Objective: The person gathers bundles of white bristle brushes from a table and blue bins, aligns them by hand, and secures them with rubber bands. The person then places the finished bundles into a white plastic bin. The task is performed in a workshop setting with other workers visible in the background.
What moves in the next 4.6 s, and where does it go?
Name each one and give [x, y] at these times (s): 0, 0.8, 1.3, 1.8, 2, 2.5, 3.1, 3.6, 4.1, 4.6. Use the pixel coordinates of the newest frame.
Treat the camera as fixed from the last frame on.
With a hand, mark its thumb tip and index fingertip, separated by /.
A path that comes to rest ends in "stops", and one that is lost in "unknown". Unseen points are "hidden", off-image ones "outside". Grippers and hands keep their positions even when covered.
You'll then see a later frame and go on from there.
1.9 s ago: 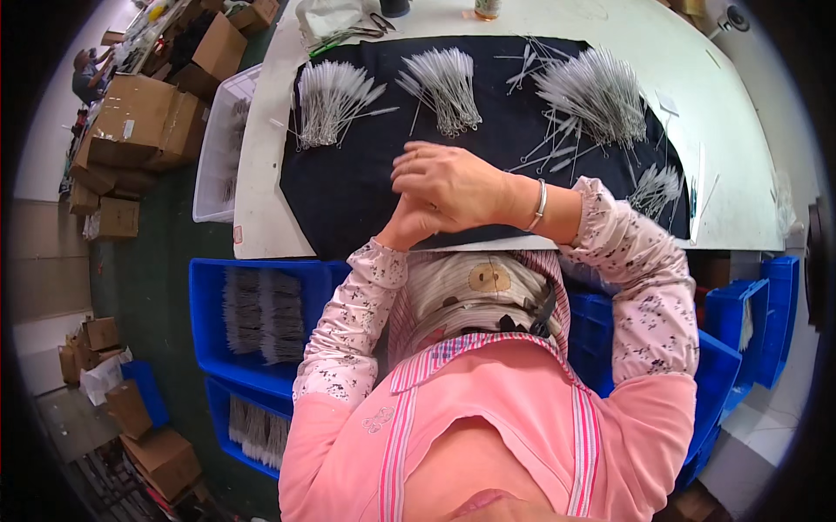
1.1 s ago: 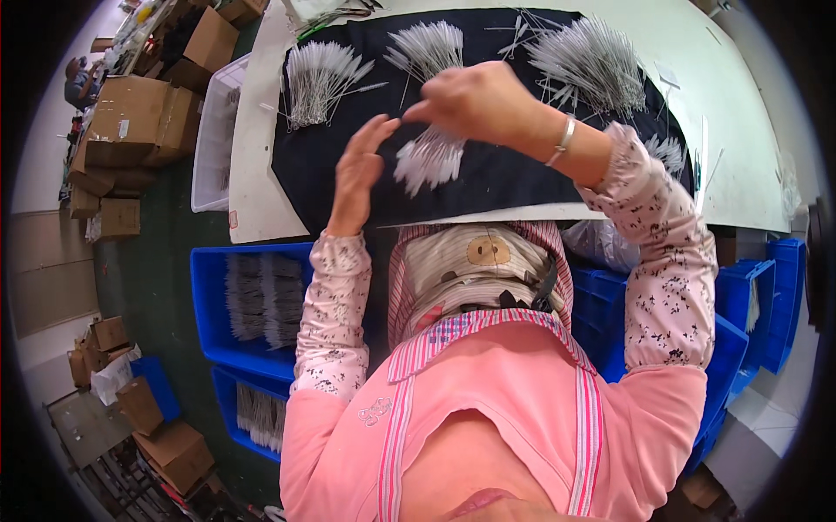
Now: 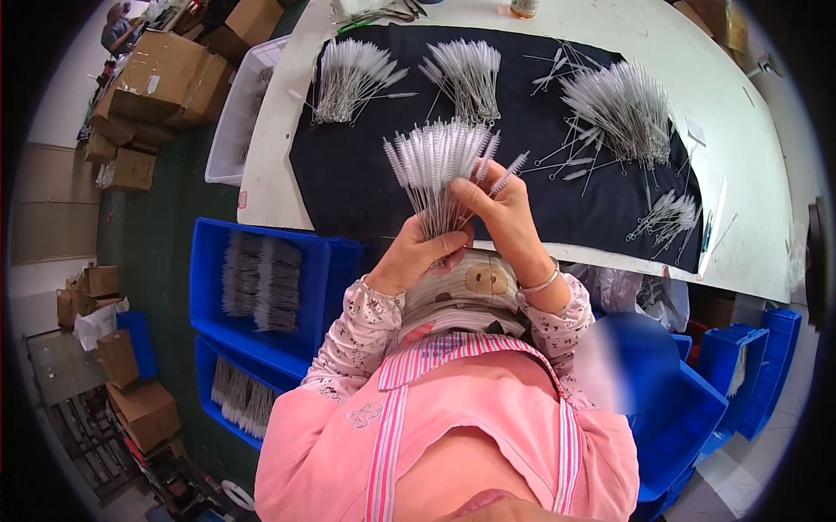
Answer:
bundle of white bristle brushes: [440, 176] [430, 171] [444, 165] [451, 167] [453, 165] [465, 172] [457, 172] [445, 180] [462, 156] [460, 184]
left hand: [460, 229]/[465, 225] [444, 207]/[450, 200] [449, 201]/[455, 195] [455, 204]/[454, 197] [459, 205]/[448, 193] [476, 224]/[459, 200] [439, 180]/[450, 181] [411, 162]/[417, 155] [469, 193]/[471, 172] [480, 231]/[493, 208]
right hand: [456, 183]/[455, 172] [444, 177]/[441, 175] [453, 177]/[454, 170] [465, 178]/[464, 170] [470, 176]/[468, 166] [465, 176]/[463, 160] [485, 147]/[487, 153] [509, 149]/[508, 154] [465, 153]/[468, 156] [454, 164]/[456, 183]

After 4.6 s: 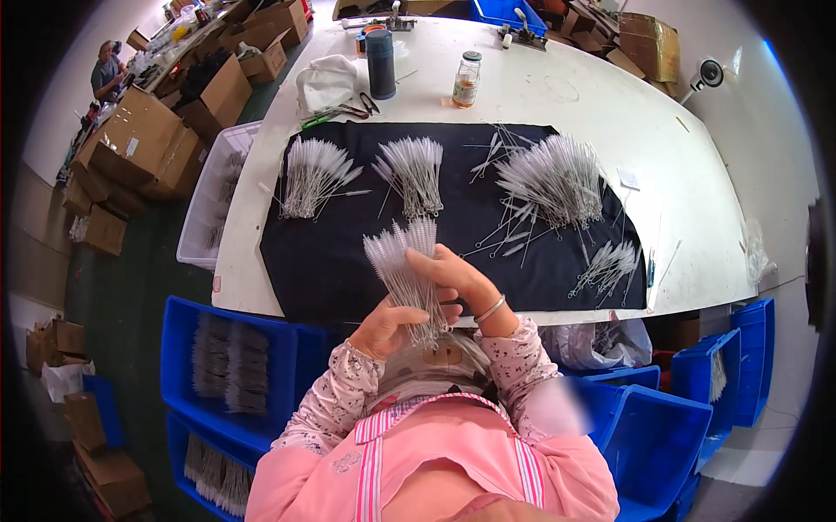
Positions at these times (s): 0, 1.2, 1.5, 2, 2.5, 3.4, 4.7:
bundle of white bristle brushes: [409, 271] [397, 272] [394, 272] [411, 278] [387, 256] [400, 232] [460, 242]
left hand: [430, 311]/[439, 290] [406, 232]/[425, 230] [415, 270]/[434, 269] [438, 327]/[444, 298] [413, 299]/[416, 272] [421, 259]/[421, 248] [463, 276]/[469, 266]
right hand: [403, 255]/[406, 270] [359, 253]/[387, 258] [383, 301]/[388, 291] [461, 222]/[414, 223] [498, 197]/[454, 179] [426, 236]/[421, 236] [469, 249]/[459, 250]

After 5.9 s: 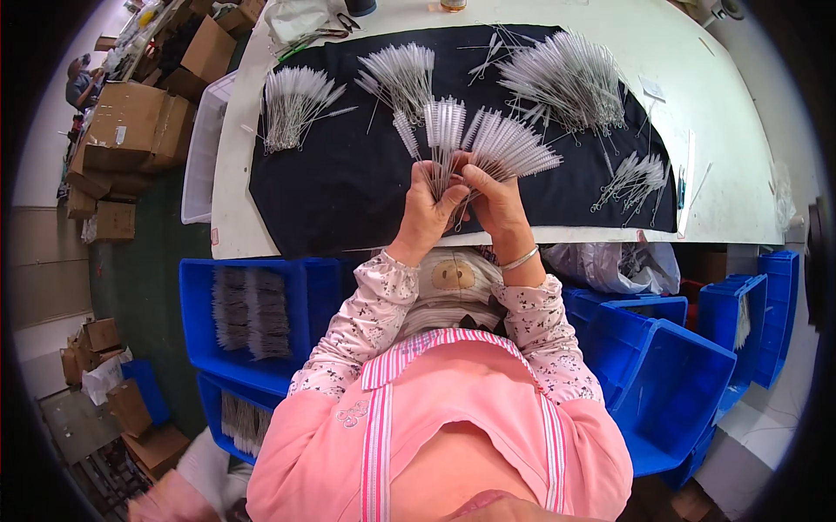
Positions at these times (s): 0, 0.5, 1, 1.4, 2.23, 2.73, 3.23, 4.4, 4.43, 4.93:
bundle of white bristle brushes: [470, 150] [471, 150] [479, 159] [460, 166] [461, 206] [468, 198] [464, 202] [460, 166] [458, 167] [465, 152]
single white bristle brush: hidden hidden hidden hidden hidden hidden [458, 157] [640, 183] [641, 177] hidden
left hand: [464, 186]/[446, 175] [475, 190]/[447, 186] [483, 206]/[449, 190] [468, 217]/[460, 190] [463, 259]/[446, 259] [459, 260]/[464, 244] [449, 258]/[453, 241] [464, 223]/[470, 209] [465, 222]/[472, 206] [456, 194]/[439, 163]
right hand: [469, 167]/[459, 153] [470, 168]/[465, 163] [475, 179]/[457, 164] [451, 190]/[445, 171] [480, 145]/[462, 143] [494, 125]/[480, 114] [470, 145]/[464, 141] [658, 158]/[653, 159] [664, 155]/[658, 155] [434, 202]/[455, 152]

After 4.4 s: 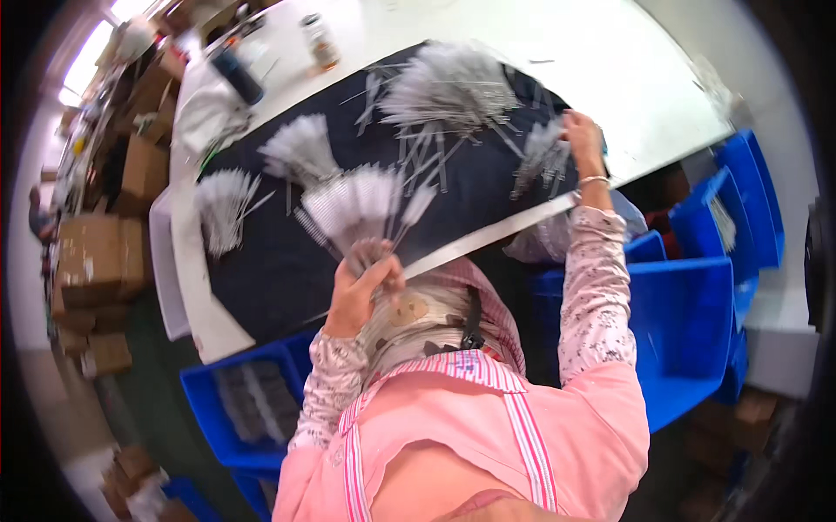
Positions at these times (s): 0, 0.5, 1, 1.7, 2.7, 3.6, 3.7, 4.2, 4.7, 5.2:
bundle of white bristle brushes: [362, 218] [365, 202] [373, 210] [379, 267] [315, 218] [362, 214] [361, 215] [365, 215] stops
left hand: [386, 263]/[389, 247] [374, 241]/[349, 219] [398, 263]/[400, 255] [405, 312]/[416, 302] [361, 246]/[356, 223] [389, 249]/[386, 229] [390, 252]/[385, 231] [388, 255]/[391, 238] [387, 243]/[394, 242] [383, 249]/[398, 247]
right hand: [566, 112]/[562, 115] [352, 258]/[355, 206] [355, 237]/[349, 222] [367, 226]/[337, 228] [346, 206]/[340, 208] [380, 215]/[380, 212] [378, 220]/[379, 216] [378, 226]/[375, 222] [368, 231]/[369, 222] [370, 232]/[368, 225]

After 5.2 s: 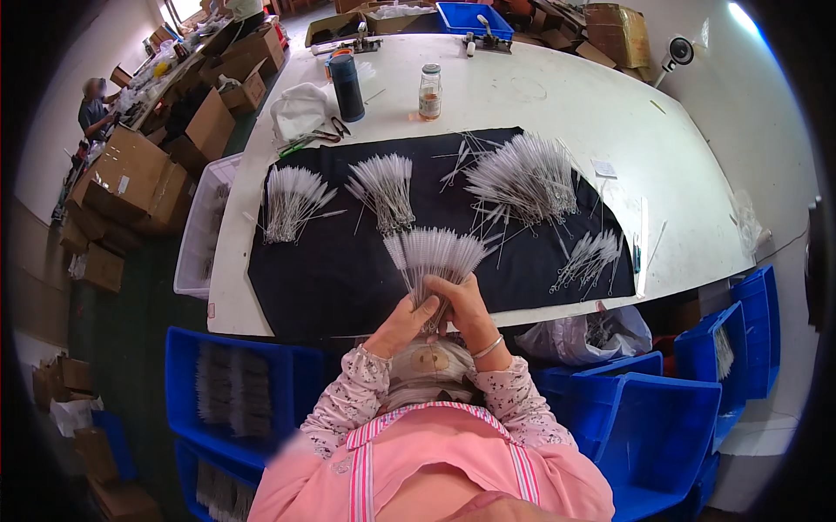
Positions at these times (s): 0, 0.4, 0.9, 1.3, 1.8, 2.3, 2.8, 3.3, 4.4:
bundle of white bristle brushes: [435, 264] [438, 262] [431, 263] [430, 267] [428, 271] [424, 270] [439, 291] [440, 286] [453, 301]
left hand: [436, 297]/[447, 301] [428, 288]/[444, 294] [412, 284]/[435, 285] [420, 298]/[431, 288] [434, 311]/[433, 297] [429, 307]/[431, 287] [435, 326]/[436, 307] [434, 325]/[437, 304] [444, 350]/[455, 334]
right hand: [430, 279]/[429, 272] [432, 277]/[431, 271] [430, 276]/[427, 272] [428, 283]/[425, 272] [425, 289]/[424, 282] [514, 238]/[489, 218] [438, 251]/[429, 239] [449, 222]/[442, 215] [447, 242]/[446, 246]

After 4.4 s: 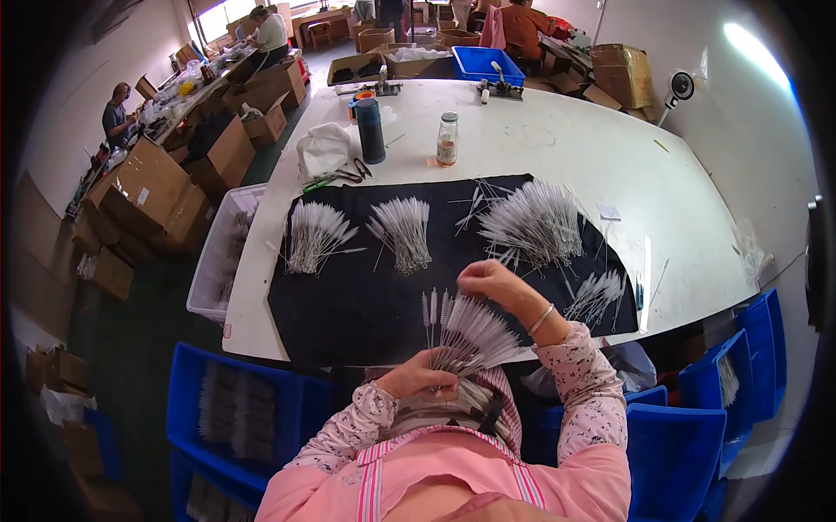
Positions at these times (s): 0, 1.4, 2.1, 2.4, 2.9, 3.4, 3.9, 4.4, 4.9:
bundle of white bristle brushes: [465, 335] [423, 289] [405, 299] [400, 299] [428, 309] [439, 306] [457, 305] [476, 331] [390, 256]
left hand: [455, 380]/[466, 367] [440, 324]/[437, 312] [434, 329]/[429, 317] [429, 329]/[417, 315] [453, 339]/[442, 330] [456, 342]/[453, 330] [464, 346]/[467, 333] [477, 381]/[482, 378] [420, 278]/[413, 290]
right hand: [461, 282]/[459, 286] [451, 304]/[449, 306] [433, 300]/[430, 301] [434, 297]/[430, 298] [464, 312]/[456, 313] [468, 313]/[462, 316] [468, 315]/[462, 315] [485, 345]/[452, 328] [428, 260]/[416, 263]

